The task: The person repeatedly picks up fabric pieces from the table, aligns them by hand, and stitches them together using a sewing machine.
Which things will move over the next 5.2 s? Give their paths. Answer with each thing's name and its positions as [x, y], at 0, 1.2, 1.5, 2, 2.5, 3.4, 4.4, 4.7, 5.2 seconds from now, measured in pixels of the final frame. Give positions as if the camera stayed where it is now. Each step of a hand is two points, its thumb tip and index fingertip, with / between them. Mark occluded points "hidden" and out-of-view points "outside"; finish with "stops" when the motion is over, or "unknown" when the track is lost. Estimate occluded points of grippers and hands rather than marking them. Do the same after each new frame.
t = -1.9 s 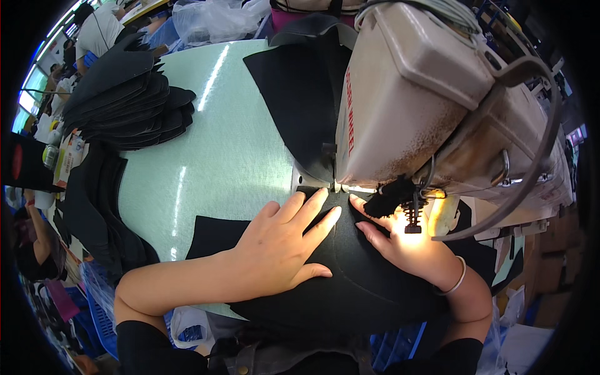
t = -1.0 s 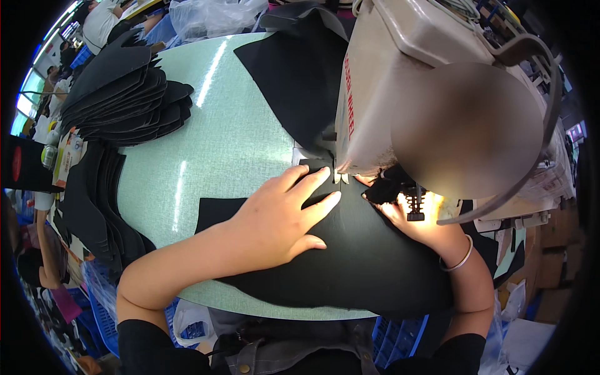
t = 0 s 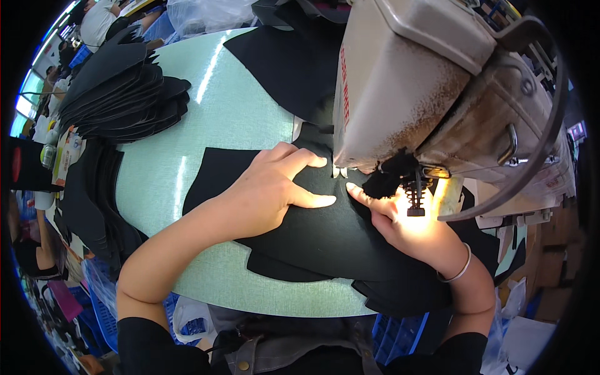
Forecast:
black curved fabric piece: [295, 225] [275, 158] [285, 139] [281, 138] [284, 131] [288, 105] [281, 89] [285, 88] [276, 80]
black curved fabric piece: [380, 234] [367, 219] [366, 209] [359, 223] [356, 227] [353, 196] [352, 171] [352, 172] hidden
left hand: [282, 199]/[327, 202] [307, 217]/[330, 199] [297, 200]/[327, 199] [307, 225]/[330, 199] [298, 224]/[321, 205] [301, 206]/[320, 196] [302, 193]/[313, 187] [302, 193]/[315, 185] [113, 261]/[85, 211]
right hand: [375, 212]/[372, 198] [379, 209]/[384, 204] [379, 202]/[392, 205] [362, 210]/[365, 193] [362, 235]/[350, 198] [380, 209]/[350, 191] [388, 200]/[391, 194] [376, 205]/[381, 199] [460, 241]/[478, 206]

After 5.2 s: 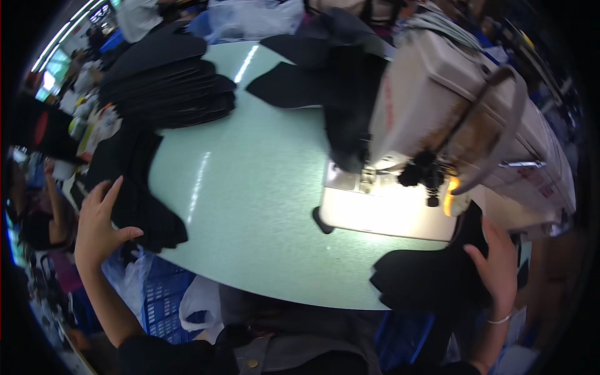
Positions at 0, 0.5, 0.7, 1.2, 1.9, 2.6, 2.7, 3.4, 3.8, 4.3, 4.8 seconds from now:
black curved fabric piece: [127, 187] [121, 181] [120, 180] [127, 183] [316, 259] [320, 257] [320, 258] [325, 248] [332, 242] [325, 225] [320, 198]
black curved fabric piece: [445, 272] [453, 258] [458, 259] [390, 266] [400, 261] [400, 262] [401, 261] [403, 250] [409, 245] [401, 244] [394, 234]
left hand: [138, 234]/[118, 180] [130, 214]/[121, 183] [126, 211]/[119, 186] [103, 195]/[103, 183] [351, 269]/[362, 205] [344, 270]/[362, 206] [345, 268]/[363, 205] [351, 249]/[364, 189] [347, 233]/[366, 194] [317, 194]/[359, 203] [328, 196]/[353, 196]
right hand: [469, 251]/[487, 220] [481, 244]/[495, 226] [500, 239]/[503, 232] [412, 229]/[399, 197] [391, 222]/[382, 192] [390, 231]/[384, 201] [391, 227]/[384, 198] [395, 220]/[387, 197] [408, 207]/[413, 202] [389, 214]/[379, 189] [385, 215]/[383, 183]

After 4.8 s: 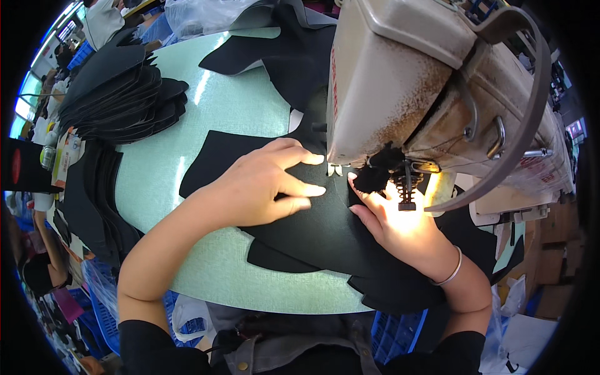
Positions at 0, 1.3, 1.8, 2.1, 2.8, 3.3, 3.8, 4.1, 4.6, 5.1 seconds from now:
black curved fabric piece: [281, 202] [277, 145] [280, 137] [290, 136] [294, 123] [287, 106] [285, 93] [283, 93] [283, 87] [284, 78]
black curved fabric piece: [370, 230] [359, 220] [356, 212] [352, 220] [352, 209] [350, 193] [349, 178] [348, 175] [347, 170] hidden
left hand: [290, 198]/[318, 195] [305, 219]/[322, 197] [304, 220]/[326, 189] [299, 209]/[322, 189] [299, 218]/[319, 213] [295, 200]/[315, 192] [296, 188]/[312, 185] [303, 196]/[318, 188] [304, 189]/[320, 173] [141, 224]/[129, 183]
right hand: [357, 211]/[350, 177] [358, 210]/[359, 190] [356, 215]/[349, 179] [363, 213]/[359, 187] [370, 219]/[345, 195] [373, 210]/[376, 204] [382, 197]/[391, 198] [377, 204]/[385, 201] [375, 201]/[382, 194] [445, 225]/[453, 193]

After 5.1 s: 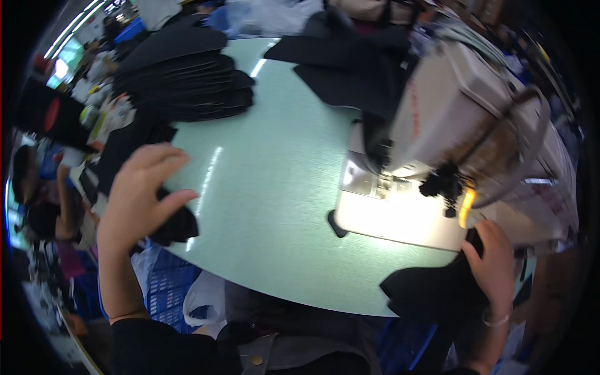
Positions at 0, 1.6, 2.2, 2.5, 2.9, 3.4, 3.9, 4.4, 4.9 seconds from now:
black curved fabric piece: [141, 169] [151, 174] [310, 251] [322, 265] [324, 266] [328, 261] [334, 252] [335, 253] [335, 245]
black curved fabric piece: [445, 286] [478, 262] [407, 268] [406, 273] [405, 273] [408, 268] [412, 257] [410, 254] [408, 244]
left hand: [187, 199]/[183, 157] [152, 190]/[150, 157] [361, 273]/[371, 221] [353, 279]/[372, 215] [352, 269]/[375, 212] [354, 263]/[373, 205] [357, 250]/[379, 193] [357, 248]/[379, 193] [355, 239]/[367, 206]
right hand: [466, 249]/[478, 220] [520, 233]/[515, 229] [409, 218]/[409, 195] [406, 228]/[394, 208] [408, 223]/[391, 202] [406, 224]/[390, 199] [410, 211]/[397, 187] [410, 207]/[394, 181] [404, 222]/[405, 201]

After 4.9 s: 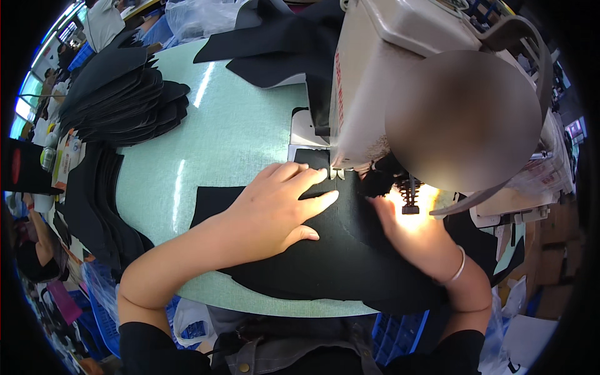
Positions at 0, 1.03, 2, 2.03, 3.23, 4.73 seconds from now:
black curved fabric piece: [295, 248] [287, 205] [285, 151] [285, 150] [301, 136] [305, 97]
black curved fabric piece: [380, 234] [376, 215] [365, 214] [365, 213] [354, 229] [351, 181]
left hand: [317, 238]/[325, 201] [289, 196]/[329, 196] [304, 198]/[327, 189] [305, 196]/[326, 188] [308, 236]/[327, 223] [306, 197]/[322, 185]
right hand: [371, 212]/[367, 189] [381, 202]/[383, 193] [383, 205]/[376, 197] [381, 202]/[382, 200] [375, 237]/[352, 212] [384, 206]/[372, 198]

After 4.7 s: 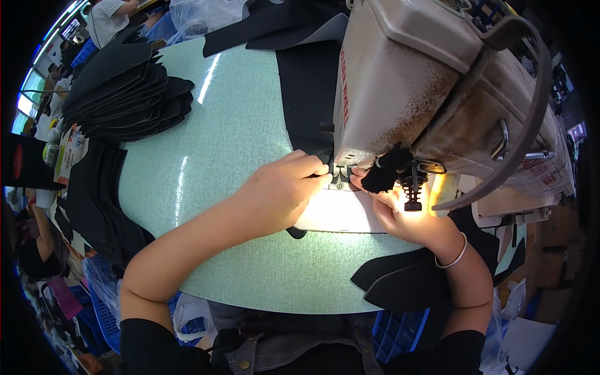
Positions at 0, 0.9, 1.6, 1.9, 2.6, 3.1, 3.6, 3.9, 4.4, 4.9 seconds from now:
black curved fabric piece: hidden [103, 204] [109, 199] [126, 195] [295, 230] [237, 198] [281, 255] [286, 263] [289, 257] [298, 253]
black curved fabric piece: [422, 281] [422, 281] [445, 279] [444, 298] [491, 304] [397, 287] [388, 267] [381, 262] [379, 257] [382, 244]
black curved fabric piece: hidden [406, 262] [406, 262] [381, 259] [467, 237] stops
left hand: [307, 193]/[324, 181] [123, 234]/[94, 184] [88, 209]/[85, 194] [149, 231]/[151, 212] [350, 300]/[386, 258] [236, 230]/[266, 205] [327, 255]/[328, 199] [330, 266]/[334, 205] [332, 257]/[335, 197] [333, 246]/[337, 184]
right hand: [384, 203]/[373, 195] [460, 239]/[475, 212] [465, 234]/[483, 218] [451, 218]/[462, 215] [519, 243]/[528, 241] [405, 218]/[410, 205] [381, 210]/[366, 188] [373, 220]/[356, 194] [371, 213]/[353, 186] [374, 208]/[362, 183]

